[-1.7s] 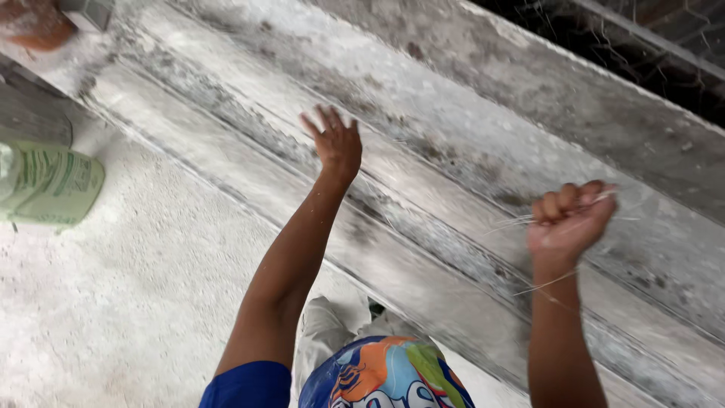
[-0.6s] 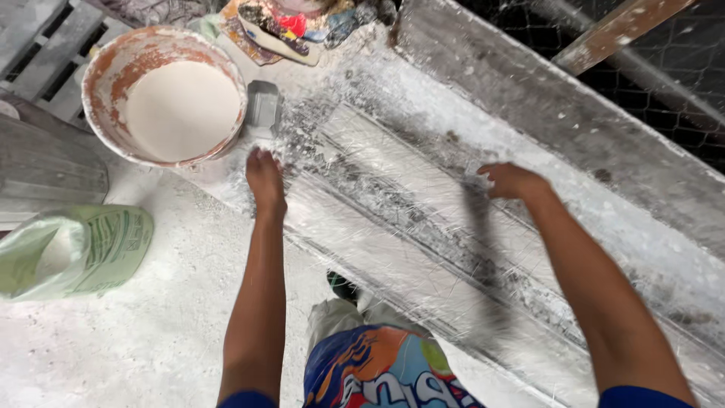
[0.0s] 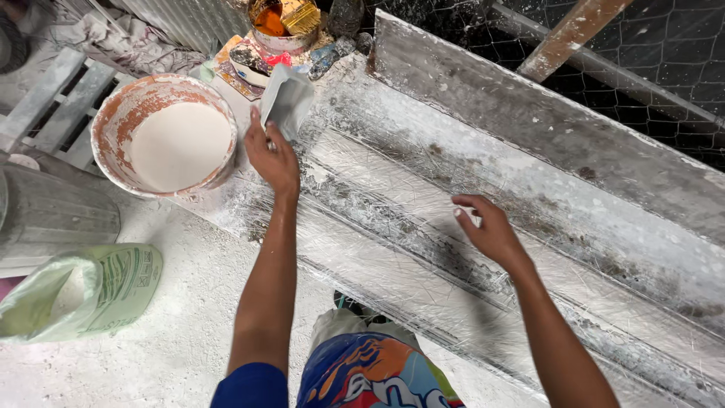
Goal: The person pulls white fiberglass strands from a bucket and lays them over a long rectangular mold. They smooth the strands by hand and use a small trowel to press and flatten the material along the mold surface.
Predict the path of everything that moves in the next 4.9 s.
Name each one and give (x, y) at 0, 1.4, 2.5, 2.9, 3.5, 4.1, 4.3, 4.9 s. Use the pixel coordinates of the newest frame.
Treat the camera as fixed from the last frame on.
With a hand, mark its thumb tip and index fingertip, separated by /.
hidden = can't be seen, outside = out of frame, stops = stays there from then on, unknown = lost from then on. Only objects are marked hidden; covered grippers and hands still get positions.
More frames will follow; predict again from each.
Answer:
small gray rectangular scoop: (285, 101) (214, 153) (318, 135) (330, 142) (343, 153) (447, 204) (495, 228) (664, 322)
left hand: (269, 118)/(250, 99) (215, 167)/(214, 136) (291, 129)/(300, 124) (314, 138)/(318, 130) (334, 148)/(334, 134) (439, 198)/(442, 183) (489, 223)/(491, 208) (656, 317)/(659, 301)
right hand: (456, 213)/(452, 200) (383, 194)/(388, 162) (430, 267)/(434, 244) (449, 302)/(456, 280) (458, 312)/(465, 291) (519, 388)/(528, 370) outside/(568, 406) outside

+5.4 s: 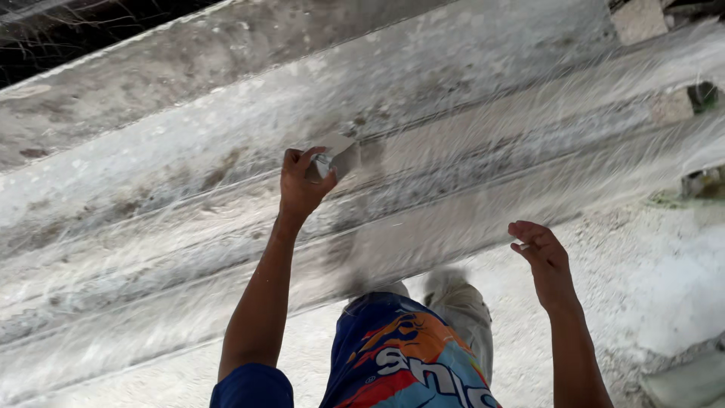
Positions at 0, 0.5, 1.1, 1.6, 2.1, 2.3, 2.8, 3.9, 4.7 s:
small gray rectangular scoop: (336, 161) (469, 104) (605, 59) (691, 31) (619, 60) (491, 96) (303, 270) outside outside
left hand: (333, 169)/(324, 147) (470, 120)/(460, 97) (609, 84)/(608, 52) (689, 63)/(692, 27) (639, 72)/(619, 49) (510, 117)/(497, 91) (303, 294)/(295, 282) outside outside
right hand: (522, 245)/(522, 235) (664, 180)/(651, 165) outside outside/(724, 166) (710, 149)/(694, 142) (661, 143)/(642, 138) (422, 200)/(413, 200) (3, 354)/outside outside

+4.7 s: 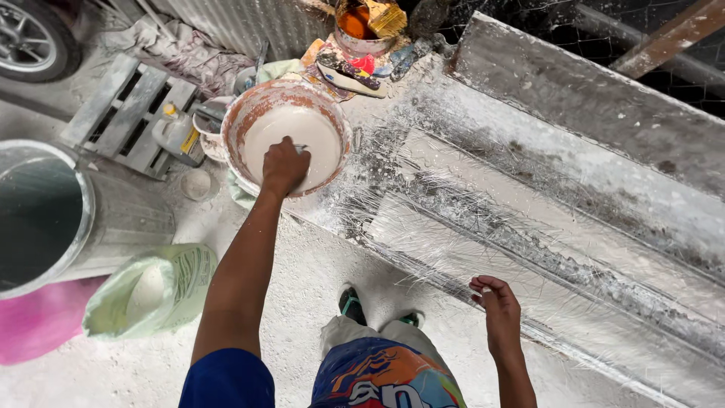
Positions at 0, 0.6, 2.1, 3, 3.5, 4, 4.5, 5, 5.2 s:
small gray rectangular scoop: (301, 151) (307, 129) (389, 220) (557, 290) (723, 373) outside outside outside outside
left hand: (305, 148)/(288, 140) (283, 140)/(283, 128) (379, 214)/(379, 198) (553, 289)/(551, 268) (718, 373)/(723, 352) outside outside outside outside
right hand: (485, 291)/(480, 280) (505, 296)/(500, 285) outside/(538, 407) outside outside outside outside outside outside

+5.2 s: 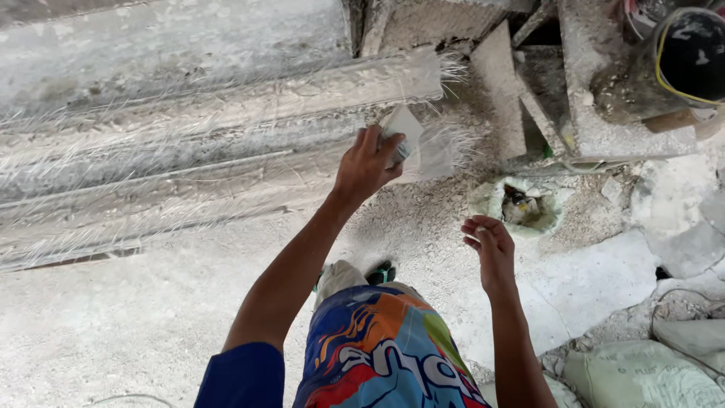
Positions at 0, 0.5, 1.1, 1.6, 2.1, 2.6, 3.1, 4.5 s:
small gray rectangular scoop: (401, 134) (412, 131) (149, 203) outside outside outside outside outside
left hand: (399, 167)/(398, 137) (431, 153)/(416, 121) (201, 201)/(168, 180) (2, 240)/outside outside outside outside outside
right hand: (481, 230)/(475, 220) (482, 224)/(475, 214) (344, 201)/(337, 195) (117, 240)/(111, 237) outside outside outside outside

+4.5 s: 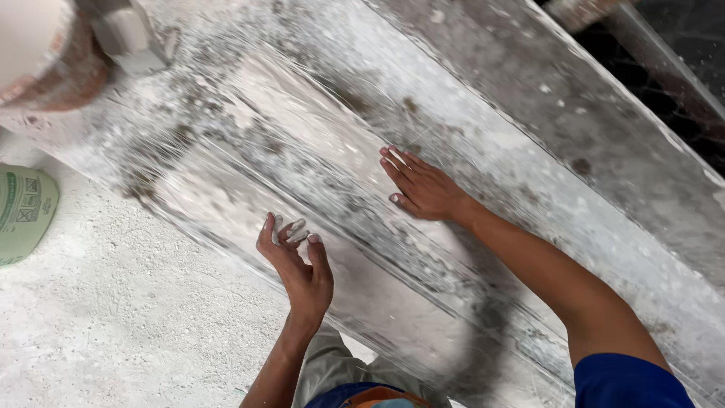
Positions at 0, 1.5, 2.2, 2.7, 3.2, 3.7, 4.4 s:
left hand: (313, 237)/(274, 214) outside outside outside outside outside outside
right hand: (391, 194)/(382, 157) outside outside outside outside outside outside

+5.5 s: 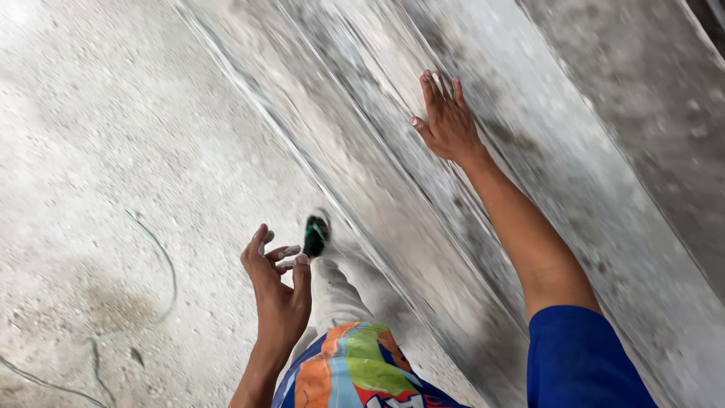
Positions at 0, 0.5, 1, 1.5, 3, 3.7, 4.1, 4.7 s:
left hand: (303, 258)/(264, 226) (171, 39)/(130, 8) outside outside outside outside (224, 132)/(182, 95) (372, 394)/(339, 362)
right hand: (411, 118)/(425, 75) outside outside outside outside outside (316, 119)/(318, 81) (473, 308)/(472, 273)

